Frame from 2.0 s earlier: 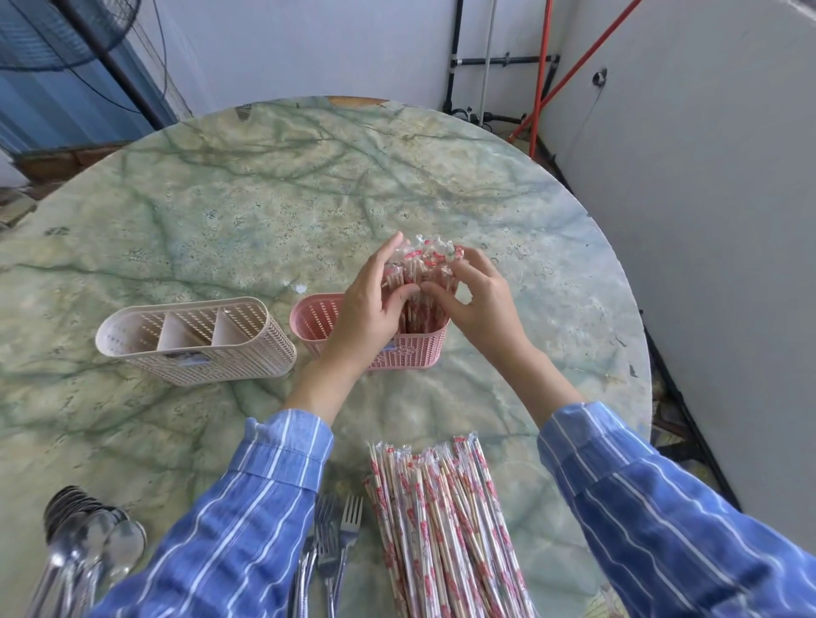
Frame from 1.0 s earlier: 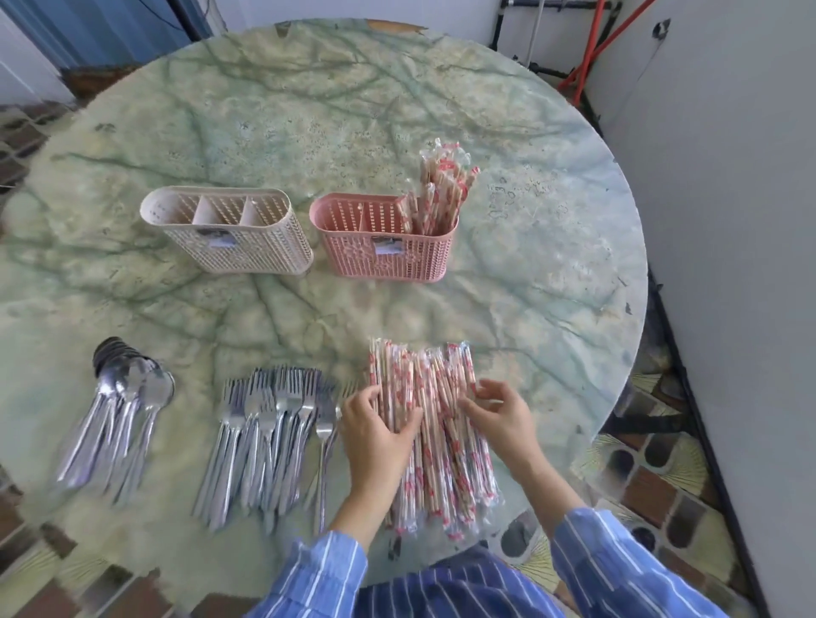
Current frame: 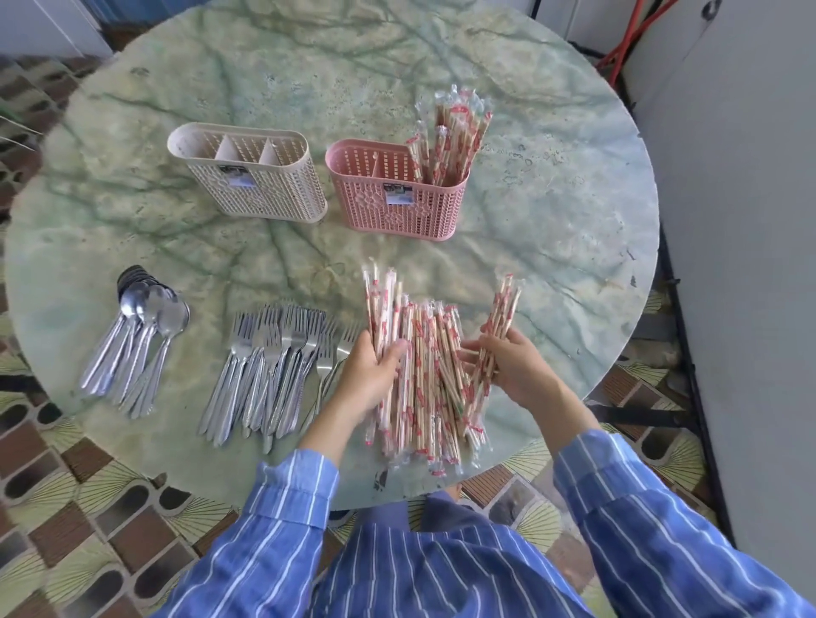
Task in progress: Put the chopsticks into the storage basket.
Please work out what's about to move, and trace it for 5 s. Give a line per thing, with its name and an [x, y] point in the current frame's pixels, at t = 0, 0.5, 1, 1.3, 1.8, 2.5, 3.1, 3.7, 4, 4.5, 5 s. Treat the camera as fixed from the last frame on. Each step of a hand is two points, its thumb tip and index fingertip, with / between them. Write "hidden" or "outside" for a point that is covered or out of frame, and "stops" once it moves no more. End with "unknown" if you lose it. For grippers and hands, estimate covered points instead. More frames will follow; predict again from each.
bundle of wrapped chopsticks: [381, 347] [390, 149] [386, 76] [409, 104] [431, 102] [437, 119] [442, 129] [441, 139] [444, 145] [439, 149] [439, 149]
bundle of wrapped chopsticks: [491, 352] [547, 167] [540, 106] [505, 120] [484, 119] [460, 129] [458, 135] [455, 142] [458, 146] stops
left hand: [407, 335]/[380, 330] [412, 160]/[411, 145] [401, 79]/[380, 43] [422, 109]/[406, 94] [443, 100]/[408, 66] [462, 61]/[466, 45] [438, 101]/[443, 70] [439, 162]/[422, 100] [431, 150]/[430, 120] [401, 190]/[407, 150] [443, 366]/[391, 329]
right hand: [477, 341]/[476, 334] [537, 156]/[529, 153] [520, 99]/[515, 94] [485, 125]/[482, 114] [485, 110]/[488, 92] [471, 93]/[469, 71] [465, 120]/[465, 88] [462, 153]/[470, 105] [462, 152]/[457, 148] [477, 216]/[483, 183] [449, 370]/[465, 343]

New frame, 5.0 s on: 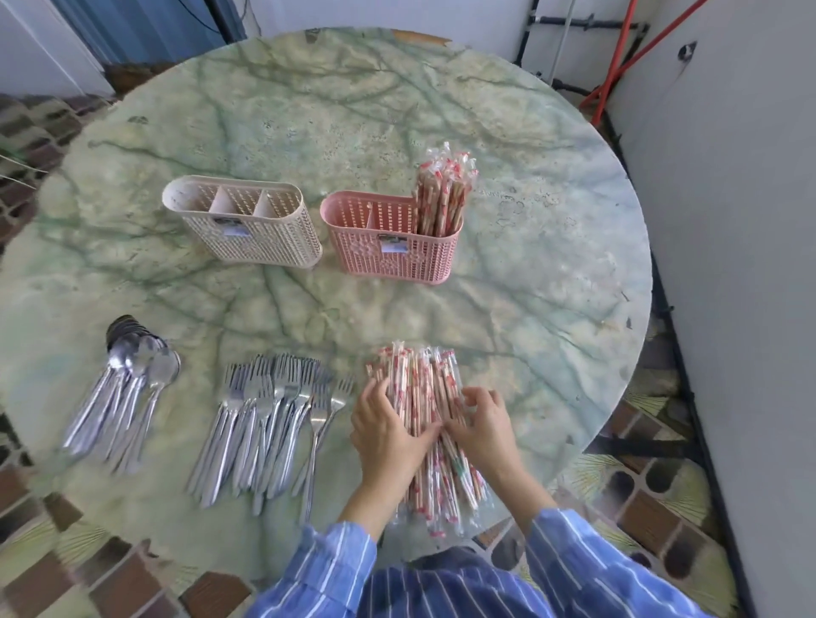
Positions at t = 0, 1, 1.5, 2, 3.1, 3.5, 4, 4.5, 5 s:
small bundle of wrapped chopsticks: [464, 427] [460, 423] [489, 391] [495, 312] [481, 168] [468, 183] [451, 191] [445, 197] hidden
left hand: [441, 420]/[387, 380] [425, 420]/[382, 389] [426, 416]/[384, 384] [441, 288]/[424, 260] [464, 219]/[418, 156] [467, 222]/[422, 173] [462, 212]/[423, 168] [433, 196]/[436, 163] [392, 360]/[386, 339]
right hand: [447, 421]/[462, 392] [453, 424]/[457, 410] [485, 385]/[477, 380] [488, 295]/[479, 296] [469, 183]/[466, 179] [483, 164]/[477, 148] [460, 179]/[448, 156] [458, 200]/[451, 162] [443, 366]/[447, 347]

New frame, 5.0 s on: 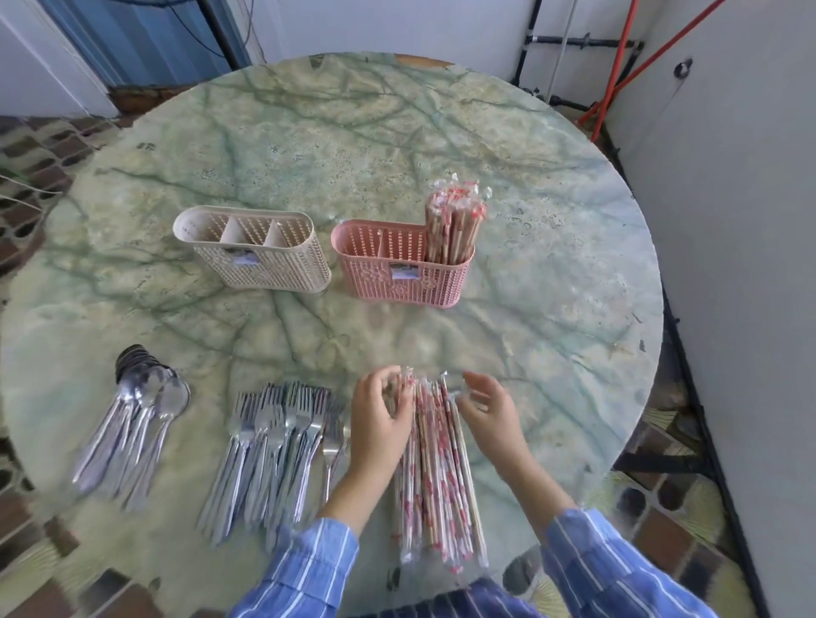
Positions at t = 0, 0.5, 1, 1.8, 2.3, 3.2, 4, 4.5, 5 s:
bundle of wrapped chopsticks: [412, 465] [406, 447] [404, 440] [387, 430] [288, 333] [301, 171] [302, 230] [293, 221] [294, 225]
bundle of wrapped chopsticks: [447, 469] [437, 457] [441, 449] [452, 435] [409, 383] [371, 322] [397, 170] [354, 176] [310, 193]
left hand: [405, 392]/[399, 371] [429, 459]/[398, 452] [429, 457]/[419, 453] [416, 444]/[404, 438] [288, 315]/[285, 328] [277, 154]/[278, 159] [286, 206]/[289, 203] [280, 220]/[275, 174] [288, 232]/[298, 209]
right hand: [456, 397]/[460, 376] [435, 463]/[431, 466] [430, 451]/[428, 464] [427, 433]/[417, 448] [352, 364]/[365, 366] [304, 271]/[315, 280] [332, 118]/[346, 141] [300, 141]/[302, 154] [266, 155]/[296, 131]

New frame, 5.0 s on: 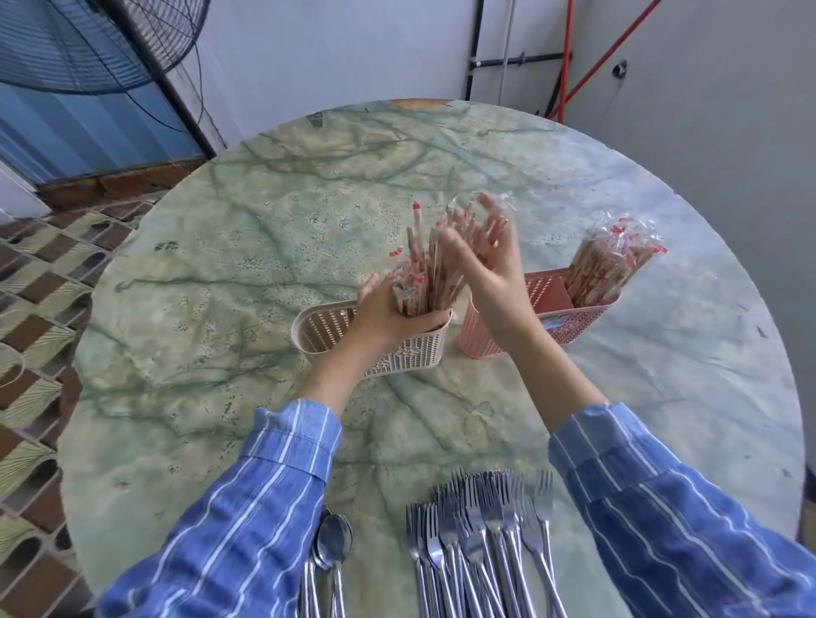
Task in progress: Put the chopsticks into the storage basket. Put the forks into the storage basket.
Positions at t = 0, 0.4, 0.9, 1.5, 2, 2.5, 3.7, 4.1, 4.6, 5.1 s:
bundle of wrapped chopsticks: [453, 261] [439, 277] [431, 289] [431, 298] [433, 300] [430, 300] [438, 300] stops
left hand: [458, 311]/[433, 280] [456, 315]/[430, 277] [455, 314]/[420, 266] [403, 272]/[406, 241] [410, 253]/[392, 229] [404, 312]/[408, 301] [414, 453]/[409, 427] [475, 562]/[442, 534] [506, 572]/[489, 546] [511, 572]/[493, 550]
right hand: [447, 236]/[467, 203] [432, 256]/[439, 219] [420, 267]/[407, 245] [438, 269]/[425, 244] [439, 306]/[431, 250] [445, 312]/[445, 323] [528, 443]/[511, 423] [540, 531]/[558, 488] [497, 526]/[508, 508] [487, 515]/[498, 486]

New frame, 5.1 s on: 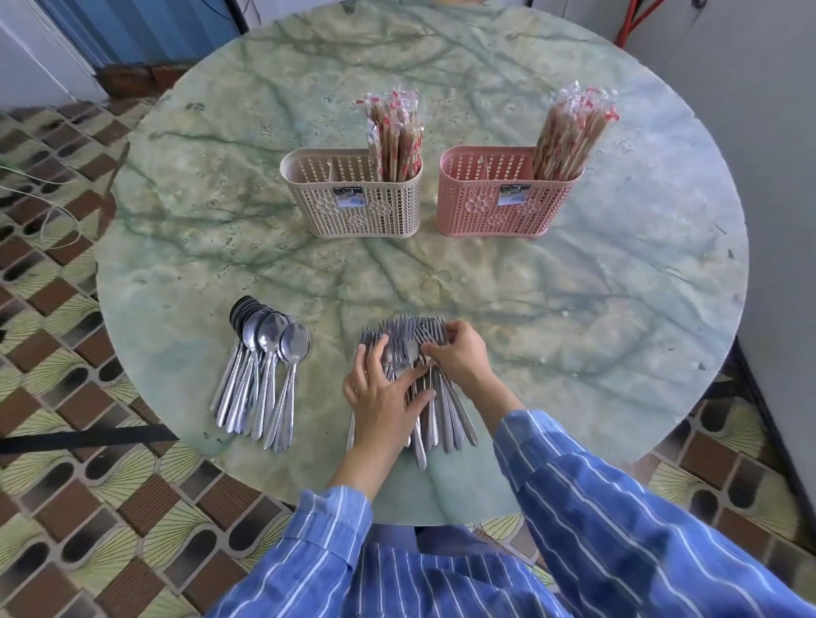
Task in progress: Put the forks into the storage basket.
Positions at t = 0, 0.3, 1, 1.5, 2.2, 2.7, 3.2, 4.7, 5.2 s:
bunch of metal forks: [442, 382] [449, 383] [480, 342] [483, 317] [461, 332] [499, 213] [535, 89] [519, 157] [512, 157]
left hand: [431, 388]/[421, 373] [422, 383]/[419, 371] [504, 337]/[485, 320] [489, 317]/[476, 293] [470, 340]/[482, 343] [504, 241]/[496, 230] [545, 115]/[531, 125] [517, 137]/[513, 138] [501, 137]/[510, 112]
right hand: [422, 347]/[440, 333] [440, 336]/[443, 342] [491, 291]/[482, 295] [472, 279]/[481, 271] [479, 292]/[465, 271] [517, 171]/[517, 159] [552, 42]/[549, 25] [534, 131]/[531, 112] [538, 152]/[533, 125]

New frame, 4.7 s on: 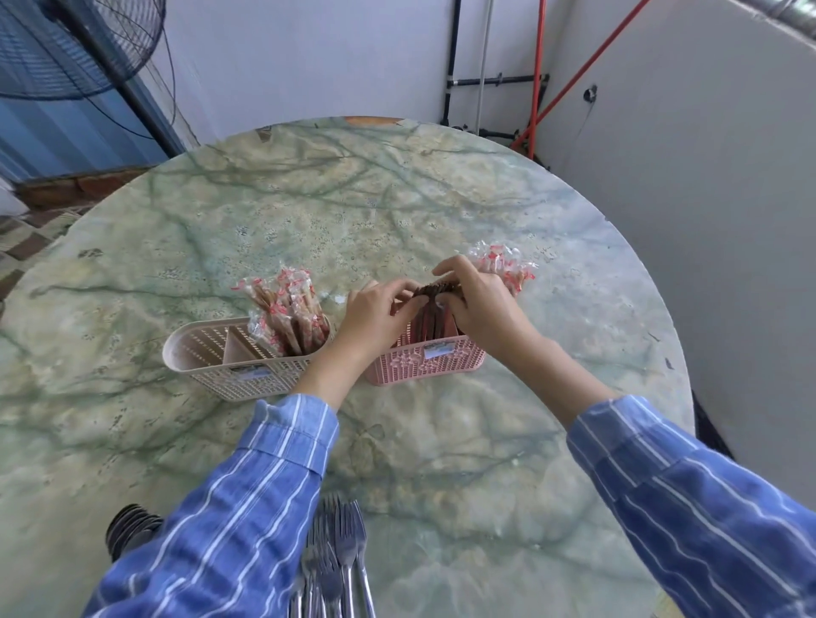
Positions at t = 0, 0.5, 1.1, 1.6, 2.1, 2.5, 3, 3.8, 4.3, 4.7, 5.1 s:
bunch of metal forks: [335, 567] [335, 567] [335, 567] [335, 567] [335, 567] [335, 567] [335, 567] [352, 563] [362, 556] [371, 551] [380, 525]
left hand: [427, 298]/[425, 293] [411, 298]/[417, 271] [424, 296]/[428, 275] [375, 310]/[391, 295] [371, 302]/[388, 289] [359, 314]/[372, 292] [323, 510]/[316, 498] [325, 553]/[308, 520] [324, 530]/[334, 500] [340, 523]/[354, 500] [354, 499]/[364, 478]
right hand: [443, 292]/[438, 272] [453, 308]/[443, 280] [451, 298]/[448, 279] [468, 344]/[458, 320] [446, 359]/[426, 314] [460, 356]/[436, 326] [357, 522]/[363, 490] [352, 549]/[363, 530] [351, 550]/[338, 533] [351, 540]/[355, 523] [337, 561]/[336, 550]

